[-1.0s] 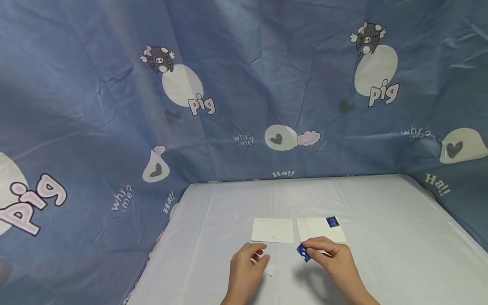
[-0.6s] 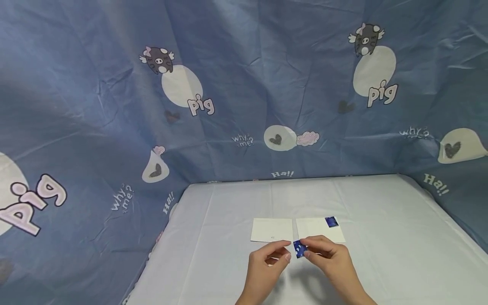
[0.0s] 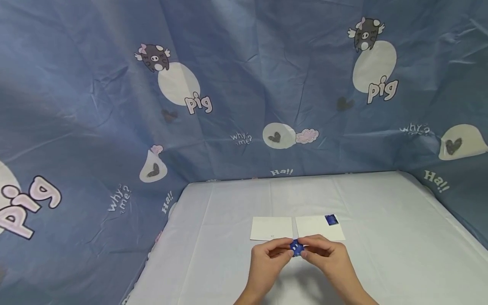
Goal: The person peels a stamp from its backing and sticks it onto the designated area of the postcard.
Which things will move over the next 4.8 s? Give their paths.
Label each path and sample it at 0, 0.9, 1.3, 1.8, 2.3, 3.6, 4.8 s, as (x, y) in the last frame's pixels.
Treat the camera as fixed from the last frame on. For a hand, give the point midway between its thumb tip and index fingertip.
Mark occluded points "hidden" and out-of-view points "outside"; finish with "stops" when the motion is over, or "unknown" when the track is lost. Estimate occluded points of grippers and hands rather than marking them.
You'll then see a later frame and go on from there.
blue postage stamp: (297, 247) (289, 244) (287, 236) (288, 222) (289, 215) (286, 219) (286, 223)
left hand: (289, 246) (281, 241) (278, 234) (267, 219) (257, 216) (253, 227) (254, 230)
right hand: (294, 246) (287, 242) (285, 235) (284, 221) (285, 215) (283, 218) (281, 222)

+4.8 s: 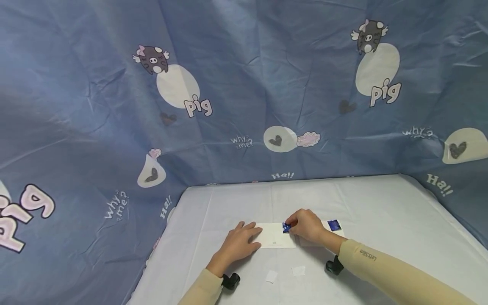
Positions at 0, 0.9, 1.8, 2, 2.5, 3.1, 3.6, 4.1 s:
right hand: (283, 228) (283, 229) (284, 223) (283, 228) (282, 234) (282, 234) (286, 235) (287, 238)

